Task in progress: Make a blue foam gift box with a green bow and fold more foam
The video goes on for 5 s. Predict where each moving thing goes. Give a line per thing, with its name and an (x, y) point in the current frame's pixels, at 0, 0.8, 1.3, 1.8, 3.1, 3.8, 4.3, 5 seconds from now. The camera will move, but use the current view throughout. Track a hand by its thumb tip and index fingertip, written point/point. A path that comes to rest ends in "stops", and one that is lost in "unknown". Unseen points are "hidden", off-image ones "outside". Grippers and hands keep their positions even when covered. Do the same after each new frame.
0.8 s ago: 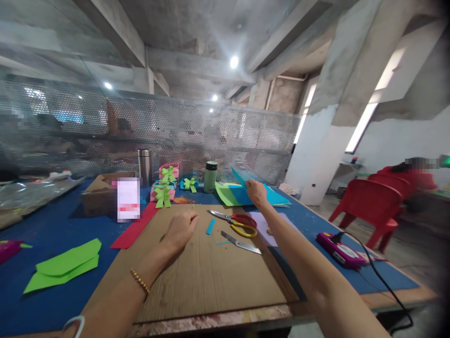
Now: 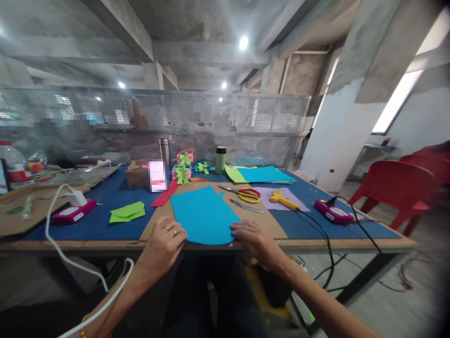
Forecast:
blue foam sheet: (205, 216) (212, 222) (211, 219) (210, 223) (212, 222) (214, 215) stops
left hand: (181, 237)/(188, 240) (207, 221)/(206, 227) (205, 219)/(206, 226) (208, 222)/(210, 227) (211, 223)/(211, 230) (210, 197)/(205, 203) (213, 201)/(206, 208) (213, 200)/(207, 206)
right hand: (236, 238)/(229, 236) (236, 199)/(236, 203) (225, 186)/(226, 191) (267, 220)/(267, 225) (315, 280)/(308, 267) (252, 240)/(253, 220) (252, 249)/(249, 232) (253, 253)/(250, 233)

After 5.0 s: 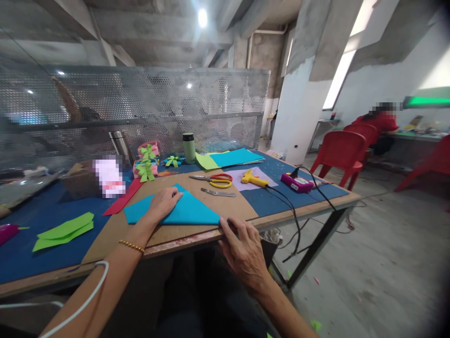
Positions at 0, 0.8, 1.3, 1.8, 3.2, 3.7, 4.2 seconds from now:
blue foam sheet: (181, 209) (182, 210) (182, 209) (182, 210) (188, 206) (185, 204) (179, 177)
left hand: (181, 193)/(177, 200) (182, 192)/(178, 198) (181, 193)/(177, 199) (182, 194)/(179, 197) (183, 195)/(179, 191) (183, 194)/(177, 190) (154, 184)/(148, 175)

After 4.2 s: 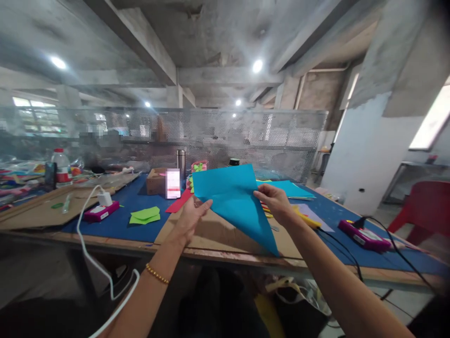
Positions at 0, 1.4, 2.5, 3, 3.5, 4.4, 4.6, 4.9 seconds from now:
blue foam sheet: (233, 198) (234, 194) (220, 227) stops
left hand: (214, 199)/(207, 191) (201, 197)/(197, 196) (184, 238)/(186, 239) (189, 222)/(183, 230) (191, 222)/(186, 222) stops
right hand: (252, 192)/(258, 196) (264, 192)/(268, 197) (245, 247)/(245, 251) (241, 233)/(249, 244) (241, 234)/(246, 241) stops

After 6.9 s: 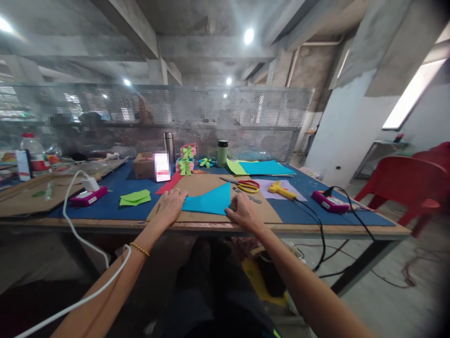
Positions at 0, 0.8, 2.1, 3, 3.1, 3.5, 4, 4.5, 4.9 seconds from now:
left hand: (183, 198)/(185, 198) (182, 198)/(187, 201) (205, 232)/(200, 208) (202, 232)/(198, 207) (202, 231)/(198, 208) (207, 231)/(204, 213) (189, 227)/(181, 210) (213, 235)/(209, 211) (193, 229)/(188, 212)
right hand: (229, 208)/(231, 203) (226, 211)/(216, 210) (214, 219)/(208, 207) (211, 225)/(210, 217) (211, 226)/(208, 217) (212, 227)/(207, 217) (213, 227)/(208, 216) (212, 232)/(209, 217) (212, 232)/(208, 218)

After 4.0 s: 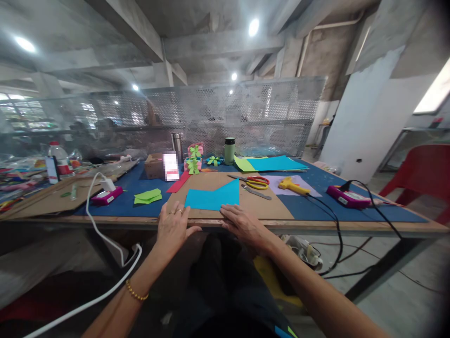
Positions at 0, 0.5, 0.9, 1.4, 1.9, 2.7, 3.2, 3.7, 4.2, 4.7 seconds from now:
left hand: (199, 225)/(191, 208) (223, 232)/(218, 208) (202, 226)/(197, 209) (217, 231)/(216, 208) (219, 231)/(219, 209) (221, 232)/(218, 209) (226, 209)/(220, 209) (218, 212)/(216, 213) (199, 210)/(196, 210) (182, 208)/(180, 208)
right hand: (222, 224)/(217, 214) (222, 229)/(218, 214) (221, 229)/(217, 216) (221, 228)/(218, 216) (227, 226)/(229, 223) (229, 212)/(239, 215) (231, 214)/(240, 216) stops

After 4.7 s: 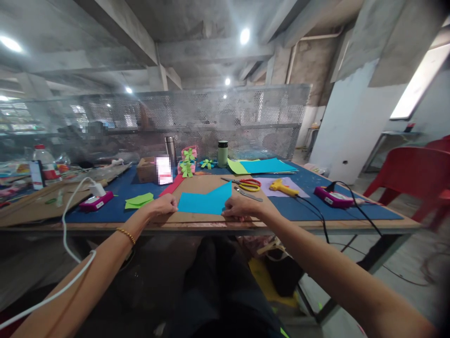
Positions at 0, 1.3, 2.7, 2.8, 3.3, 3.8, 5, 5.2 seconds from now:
blue foam sheet: (206, 201) (211, 201) (209, 202) (210, 202) (212, 203) (227, 206) stops
silver utility knife: (249, 195) (247, 184) (247, 219) (247, 219) (248, 218) (261, 223) (256, 221) (255, 222)
left hand: (175, 211)/(173, 212) (207, 235)/(206, 209) (209, 234)/(211, 209) unknown
right hand: (225, 216)/(233, 218) (255, 190)/(252, 197) (247, 216)/(237, 215) (247, 218)/(238, 216) (251, 220)/(242, 215) (262, 223)/(253, 220) (257, 220)/(250, 218) (256, 222)/(253, 223)

